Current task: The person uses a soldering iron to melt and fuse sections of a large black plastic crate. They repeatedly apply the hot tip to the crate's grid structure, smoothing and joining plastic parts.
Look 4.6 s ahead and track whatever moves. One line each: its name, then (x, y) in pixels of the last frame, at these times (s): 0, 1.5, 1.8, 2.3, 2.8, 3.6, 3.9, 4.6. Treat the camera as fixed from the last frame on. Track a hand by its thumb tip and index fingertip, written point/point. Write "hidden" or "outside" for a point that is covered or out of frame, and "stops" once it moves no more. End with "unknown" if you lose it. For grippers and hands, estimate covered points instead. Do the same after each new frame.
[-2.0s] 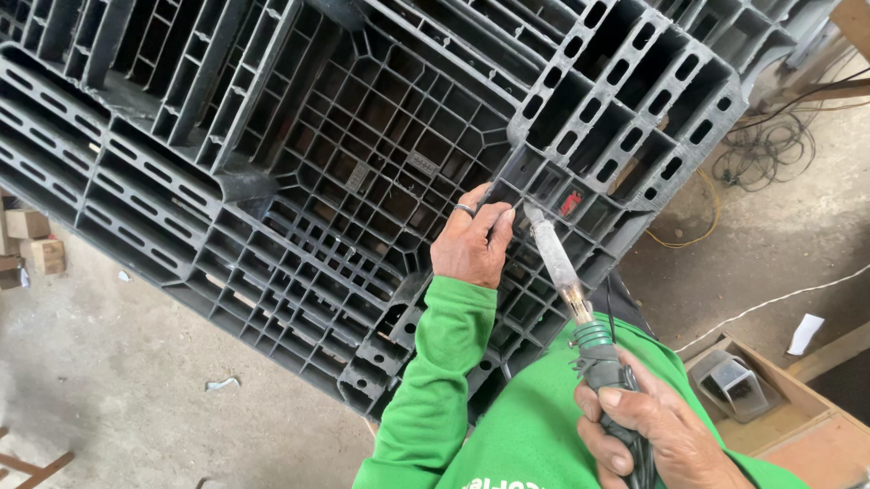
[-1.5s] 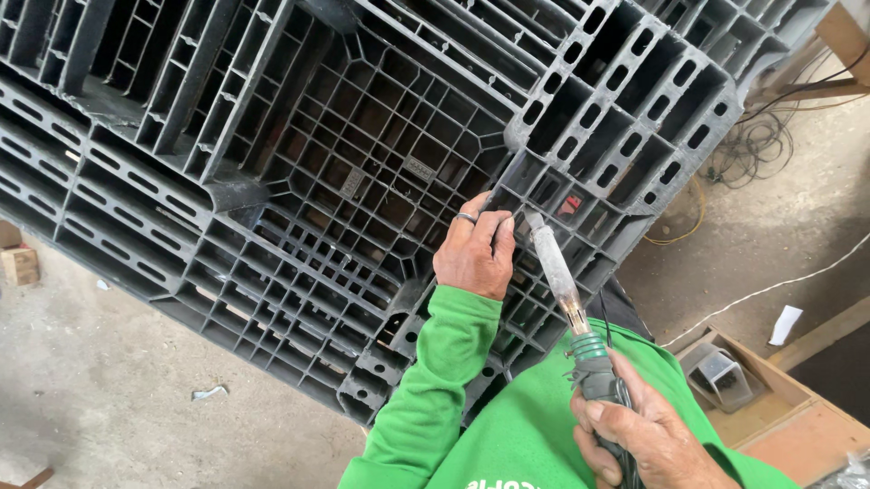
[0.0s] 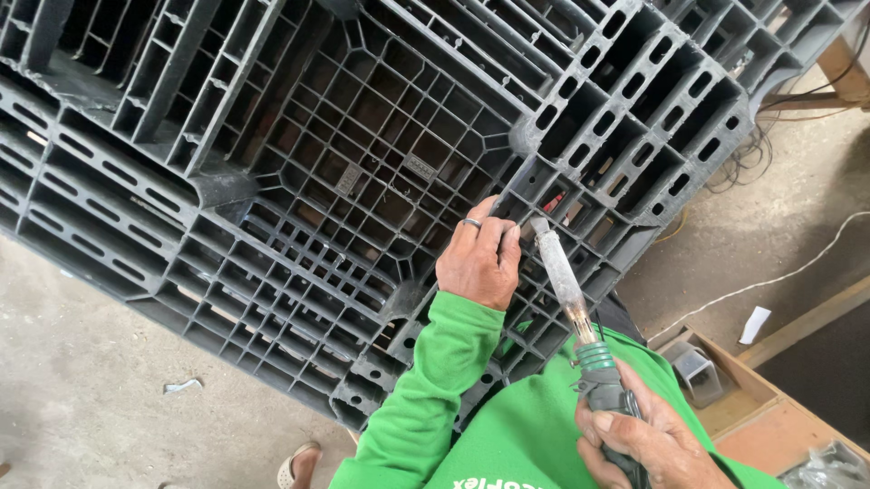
soldering iron with green handle: (590, 344) (676, 252) (681, 247) (739, 247) (657, 306) (652, 292) (668, 278) (665, 280)
left hand: (516, 228)/(509, 228) (506, 235)/(502, 227) (502, 236)/(501, 226) (508, 234)/(483, 201) (518, 232)/(487, 199) (518, 234)/(487, 199) (512, 236)/(482, 187) (511, 238)/(482, 187)
right hand: (606, 423)/(580, 374) (784, 309)/(709, 255) (786, 304)/(718, 247) (779, 322)/(763, 253) (699, 358)/(667, 310) (685, 349)/(665, 277) (730, 353)/(677, 285) (790, 350)/(680, 301)

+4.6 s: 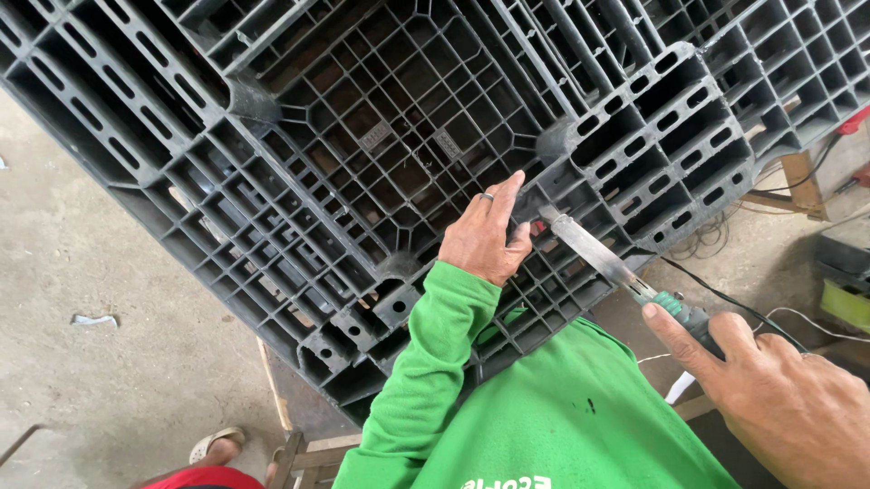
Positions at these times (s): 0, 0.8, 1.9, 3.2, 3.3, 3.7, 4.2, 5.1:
soldering iron with green handle: (652, 299) (671, 306) (646, 310) (667, 343) (665, 340) (641, 387) (632, 383) (620, 382)
left hand: (526, 227)/(516, 171) (513, 217)/(511, 176) (522, 216)/(526, 185) (575, 271)/(577, 259) (573, 268)/(579, 261) (573, 268)/(574, 258) (570, 268)/(565, 261) (567, 268)/(564, 261)
right hand: (748, 379)/(663, 319) (701, 389)/(689, 310) (668, 374)/(663, 313) (679, 406)/(673, 344) (678, 404)/(672, 343) (661, 453)/(656, 396) (655, 451)/(648, 394) (646, 443)/(634, 401)

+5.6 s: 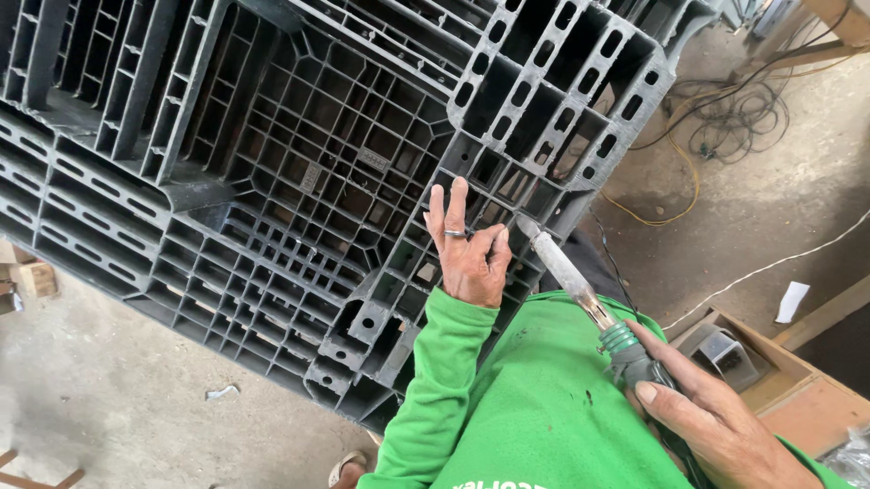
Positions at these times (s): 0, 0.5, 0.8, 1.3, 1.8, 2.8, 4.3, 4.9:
soldering iron with green handle: (612, 330) (616, 331) (617, 333) (615, 332) (616, 330) (670, 300) (703, 259) (649, 285)
left hand: (506, 235)/(500, 232) (504, 235)/(500, 231) (505, 234)/(499, 232) (505, 234)/(499, 231) (505, 234)/(499, 231) (501, 236)/(497, 237) (502, 237)/(491, 241) (503, 236)/(482, 226)
right hand: (648, 389)/(634, 341) (656, 396)/(643, 352) (658, 393)/(643, 349) (646, 391)/(633, 345) (649, 387)/(637, 345) (733, 379)/(700, 304) (770, 311)/(737, 254) (700, 332)/(680, 287)

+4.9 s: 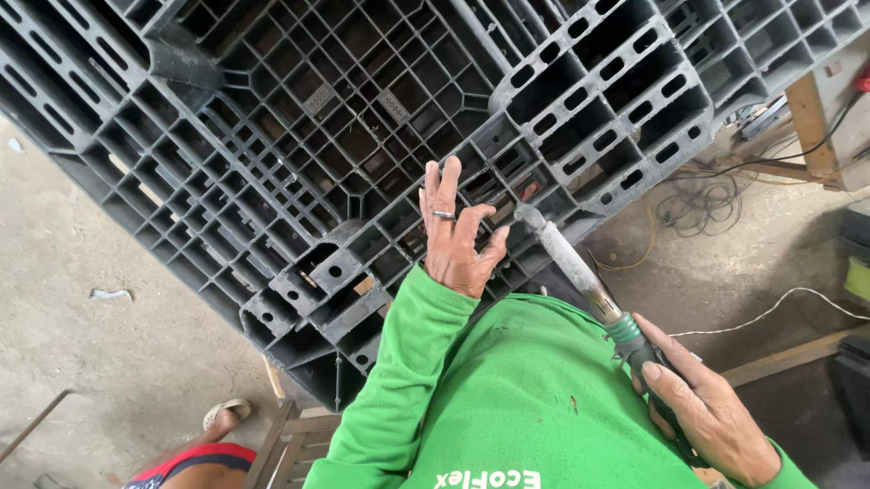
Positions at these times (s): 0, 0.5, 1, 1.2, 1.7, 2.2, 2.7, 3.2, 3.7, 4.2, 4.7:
soldering iron with green handle: (616, 321) (631, 318) (627, 320) (627, 325) (612, 331) (613, 321) (601, 331) (681, 312) (643, 296) (647, 264) (532, 350)
left hand: (505, 231)/(490, 214) (502, 232)/(485, 199) (500, 234)/(480, 185) (498, 232)/(477, 183) (501, 235)/(481, 184) (500, 233)/(482, 187) (476, 223)/(476, 193) (532, 260)/(524, 256) (535, 258)/(532, 249) (382, 306)/(366, 295) (378, 328)/(365, 316)
right hand: (649, 375)/(640, 331) (661, 398)/(655, 325) (681, 423)/(639, 354) (685, 429)/(639, 355) (683, 433)/(617, 358) (682, 413)/(620, 347) (629, 389)/(620, 334) (685, 387)/(678, 328) (670, 360)/(648, 304) (691, 333)/(657, 281) (548, 410)/(541, 351)

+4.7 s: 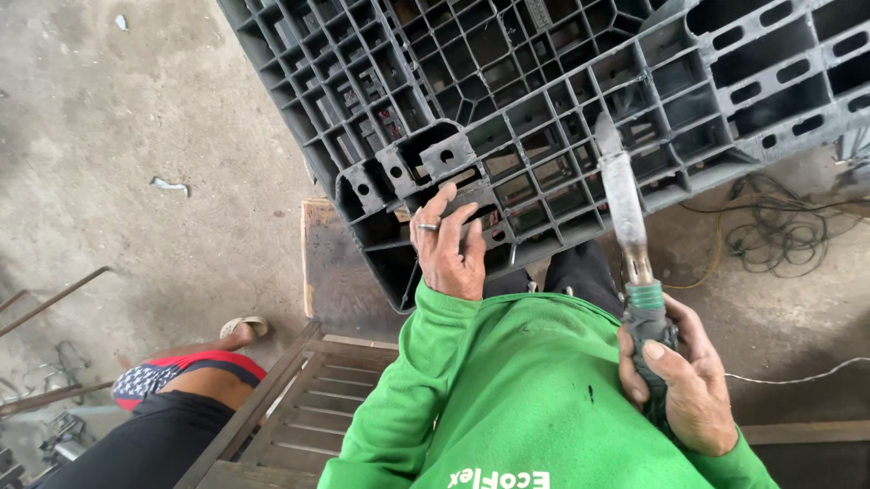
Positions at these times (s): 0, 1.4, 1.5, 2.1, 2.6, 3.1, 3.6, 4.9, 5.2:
soldering iron with green handle: (642, 285) (670, 274) (660, 277) (690, 293) (773, 274) (662, 235) (577, 225) (581, 207) (585, 206)
left hand: (477, 226)/(471, 206) (528, 317)/(518, 305) (517, 316)/(508, 304) (564, 281)/(563, 261) (597, 254)/(595, 230) (431, 181)/(420, 167) (412, 70)/(411, 50) (406, 85)/(405, 54) (391, 116)/(380, 82)
right hand: (653, 347)/(647, 292) (700, 344)/(683, 279) (690, 347)/(674, 280) (692, 362)/(697, 303) (774, 342)/(774, 293) (703, 302)/(694, 224) (623, 289)/(598, 219) (628, 264)/(602, 205) (628, 260)/(608, 210)

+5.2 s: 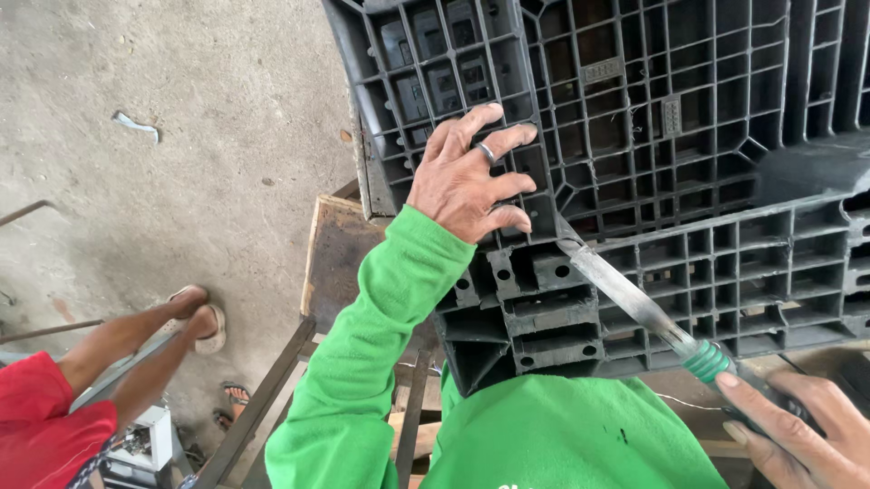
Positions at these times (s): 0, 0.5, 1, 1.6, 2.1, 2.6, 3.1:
soldering iron with green handle: (693, 352) (697, 354) (710, 355) (719, 355) (712, 345) (653, 377) (625, 368)
left hand: (524, 229)/(521, 189) (525, 229)/(530, 170) (528, 199)/(528, 160) (526, 197)/(526, 160) (527, 194)/(526, 163) stops
right hand: (730, 422)/(730, 378) (740, 426)/(732, 389) (759, 435)/(748, 391) (769, 437)/(757, 393) (771, 427)/(755, 380) (705, 447)/(682, 392) (673, 426)/(657, 385)

